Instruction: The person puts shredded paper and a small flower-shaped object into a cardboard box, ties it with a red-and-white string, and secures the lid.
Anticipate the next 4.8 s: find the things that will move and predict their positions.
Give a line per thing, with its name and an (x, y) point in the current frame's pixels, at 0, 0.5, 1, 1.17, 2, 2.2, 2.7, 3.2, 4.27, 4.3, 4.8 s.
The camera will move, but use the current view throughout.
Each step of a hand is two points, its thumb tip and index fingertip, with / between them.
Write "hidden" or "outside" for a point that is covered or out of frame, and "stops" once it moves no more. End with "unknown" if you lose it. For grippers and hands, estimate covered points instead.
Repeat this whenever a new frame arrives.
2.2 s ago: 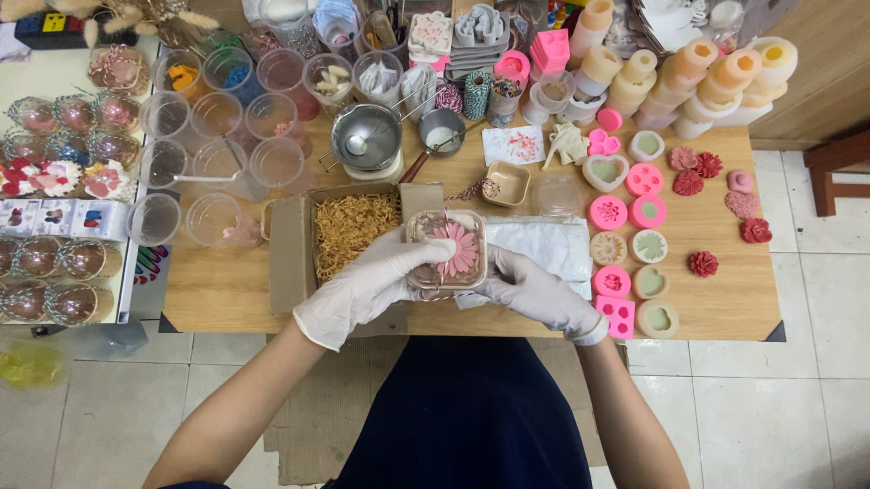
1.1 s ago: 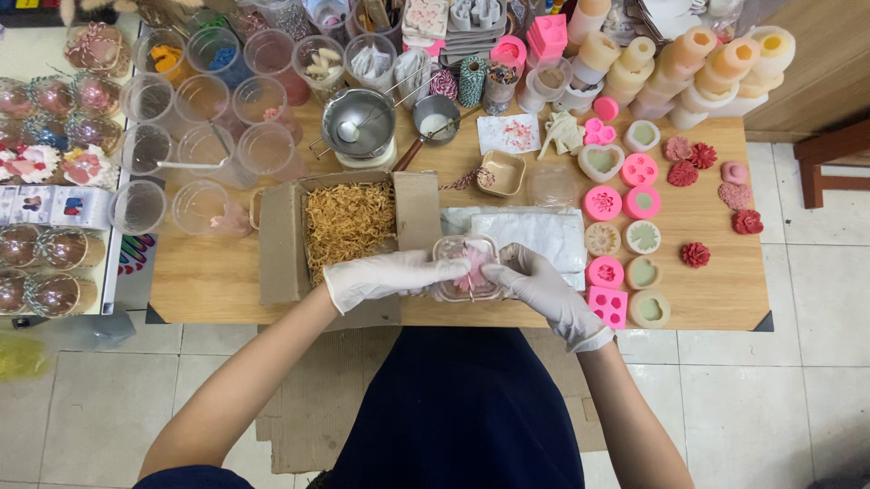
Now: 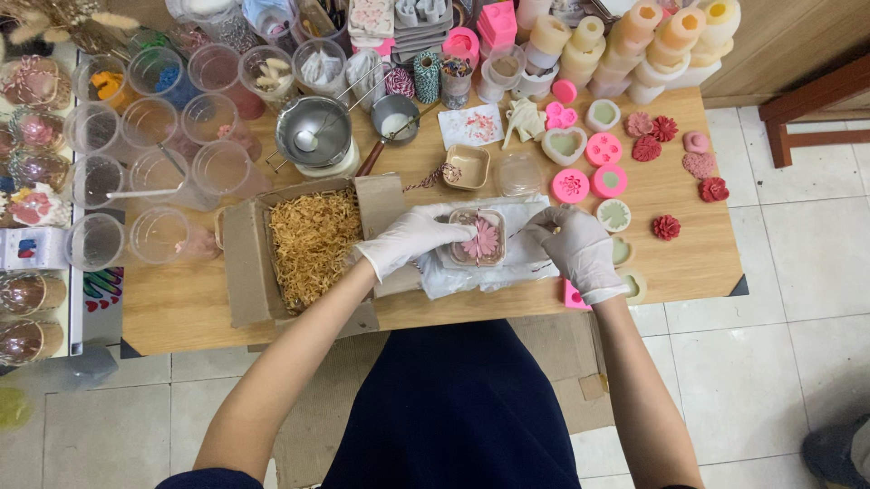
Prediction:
red-and-white string: (498, 236) (483, 232) (480, 233) (480, 233) (494, 238) (496, 241) (514, 223) (496, 202) (489, 218) stops
left hand: (469, 235)/(467, 216) (472, 231)/(470, 219) (473, 230)/(470, 218) (474, 229)/(470, 221) (418, 222)/(394, 206) (429, 192)/(406, 210) (509, 207)/(524, 180) (486, 191)/(494, 183) (489, 194)/(486, 186) (489, 198)/(485, 188) (490, 213)/(489, 201)
right hand: (529, 232)/(534, 225) (498, 263)/(508, 193) (470, 261)/(484, 201) (469, 260)/(485, 202) (565, 232)/(570, 216) (592, 226)/(591, 206) (524, 191)/(527, 165) (556, 112)/(542, 98) (515, 216)/(517, 217) (513, 224)/(515, 224) (500, 216)/(491, 206)

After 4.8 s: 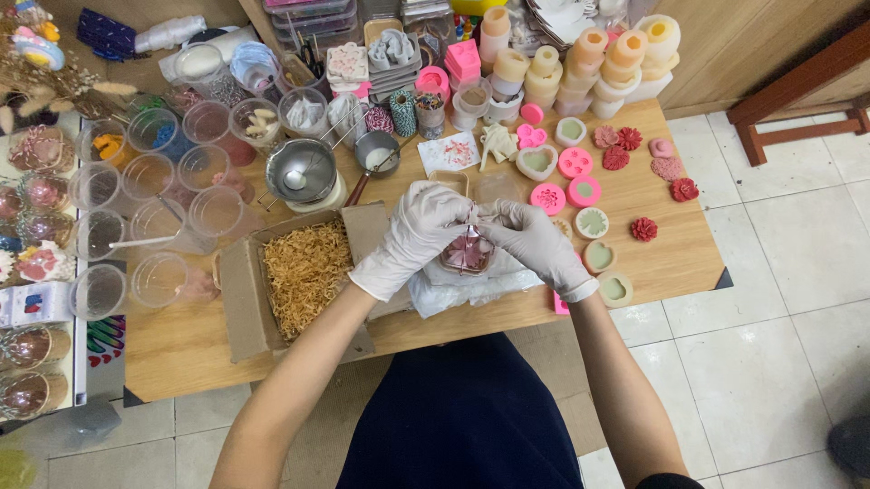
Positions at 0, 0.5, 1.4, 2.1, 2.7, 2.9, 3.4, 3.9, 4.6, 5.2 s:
left hand: (469, 226)/(467, 215) (439, 242)/(430, 239) (400, 284)/(368, 253) (421, 279)/(408, 257) (422, 266)/(413, 260) (439, 255)/(430, 252) (409, 272)/(407, 245) (441, 250)/(440, 258) (468, 246)/(460, 243) (469, 245)/(473, 239)
right hand: (479, 228)/(471, 221) (509, 230)/(509, 227) (510, 242)/(519, 217) (489, 243)/(490, 237) (491, 241)/(491, 226) (492, 241)/(491, 228) (495, 238)/(494, 223) (484, 235)/(484, 222) (483, 237)/(485, 224) (490, 230)/(487, 213)

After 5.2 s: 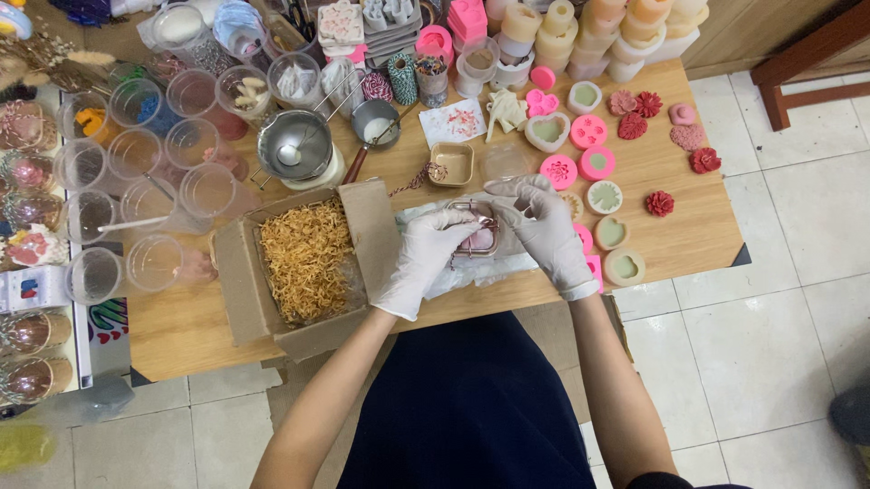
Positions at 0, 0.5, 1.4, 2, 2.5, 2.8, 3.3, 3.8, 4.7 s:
left hand: (473, 227)/(477, 220) (470, 231)/(475, 226) (469, 222)/(468, 219) (469, 228)/(463, 222) (462, 220)/(460, 213) (466, 220)/(463, 214) (469, 224)/(469, 218) (475, 226)/(472, 221) (463, 246)/(454, 238)
right hand: (496, 212)/(492, 192) (482, 232)/(477, 212) (483, 234)/(490, 227) (474, 237)/(479, 216) (477, 230)/(485, 220) (478, 234)/(483, 221) (495, 211)/(487, 190) (491, 231)/(492, 218) (510, 224)/(517, 212)

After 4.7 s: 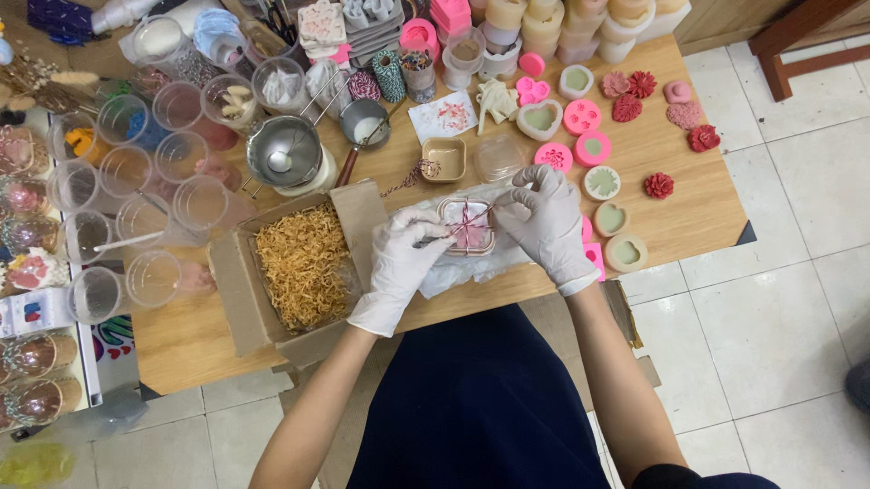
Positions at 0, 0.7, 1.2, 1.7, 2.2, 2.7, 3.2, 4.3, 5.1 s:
clear-lidded kraft box with pink flower: (466, 227) (466, 227) (466, 227) (468, 232) (437, 228) (325, 227) (182, 245) outside outside
red-and-white string: (466, 224) (467, 222) (460, 220) (469, 228) (443, 225) (337, 222) (213, 240) outside outside
left hand: (453, 240)/(444, 232) (428, 243)/(425, 227) (496, 320)/(497, 291) (464, 270)/(448, 187) (439, 259)/(403, 193) (346, 268)/(276, 214) (150, 252)/(180, 246) outside outside
right hand: (501, 215)/(508, 203) (477, 263)/(498, 189) (498, 273)/(521, 194) (476, 284)/(507, 204) (462, 261)/(473, 195) (363, 214)/(355, 187) (219, 204)/(217, 192) (250, 191)/(264, 190) (251, 199)/(265, 191)

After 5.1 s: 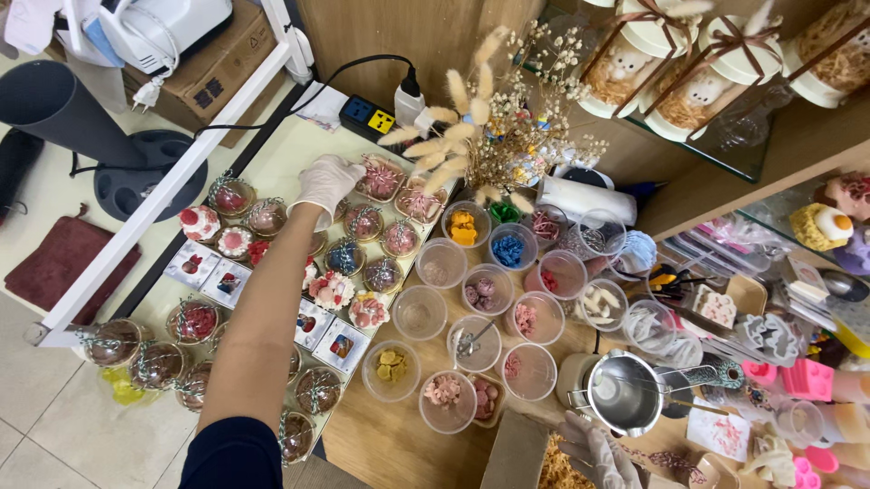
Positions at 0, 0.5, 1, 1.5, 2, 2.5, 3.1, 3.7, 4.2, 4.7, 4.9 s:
clear-lidded kraft box with pink flower: (379, 178) (379, 177) (372, 174) (374, 172) (428, 236) stops
stack of kraft paper boxes: outside outside outside outside outside outside (611, 402) (651, 473) outside outside outside
left hand: (362, 171)/(352, 174) (364, 168)/(349, 173) (362, 169)/(349, 170) (363, 167)/(349, 171) (364, 163)/(345, 156) (510, 262)/(504, 245) outside outside outside outside outside
right hand: (583, 420)/(582, 407) (498, 308)/(500, 274) (430, 210)/(449, 196) (432, 209)/(448, 197) (446, 233)/(463, 197) (638, 479)/(641, 437) (658, 460)/(679, 418) (693, 488)/(708, 463) outside outside outside

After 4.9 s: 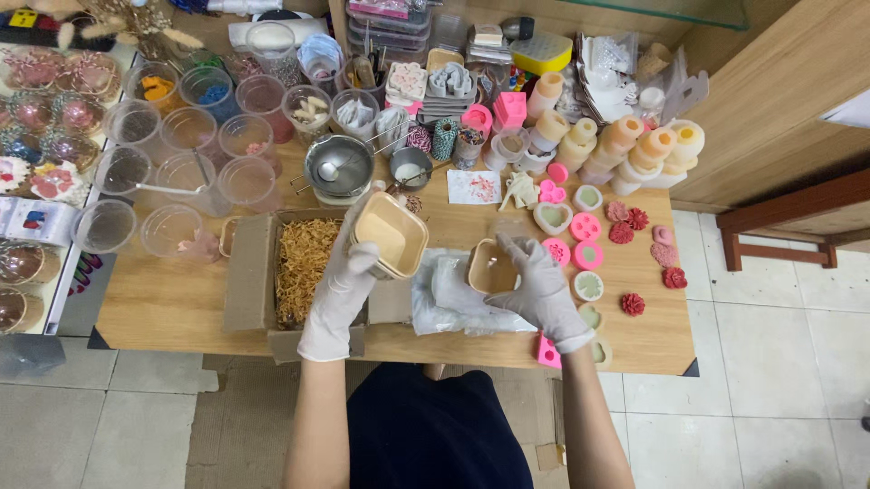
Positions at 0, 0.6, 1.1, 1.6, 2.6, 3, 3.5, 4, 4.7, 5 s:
stack of kraft paper boxes: (389, 235) (464, 187) (458, 213) stops
single kraft paper box: (493, 268) (466, 272) (466, 272) (466, 272) (466, 272) (474, 279) (476, 271) (478, 271) (459, 282) (459, 282)
clump of shredded paper: hidden hidden hidden hidden (496, 233) (487, 251) (476, 268) (479, 273) (457, 281) (457, 281)
left hand: (382, 251)/(380, 184) (457, 197)/(440, 144) (308, 258)/(303, 237) (282, 252)/(274, 239) (337, 285)/(333, 272) (445, 287)/(444, 264) (453, 278)/(454, 258) (487, 300)/(461, 288) (297, 251)/(291, 246) (148, 253)/(171, 252)
right hand: (490, 303)/(500, 233) (444, 244)/(464, 136) (463, 241)/(454, 185) (389, 238)/(369, 173) (503, 249)/(500, 231) (493, 262)/(493, 254) (484, 289)/(487, 253) (488, 282)/(482, 261) (423, 255)/(414, 223) (302, 298)/(282, 257)

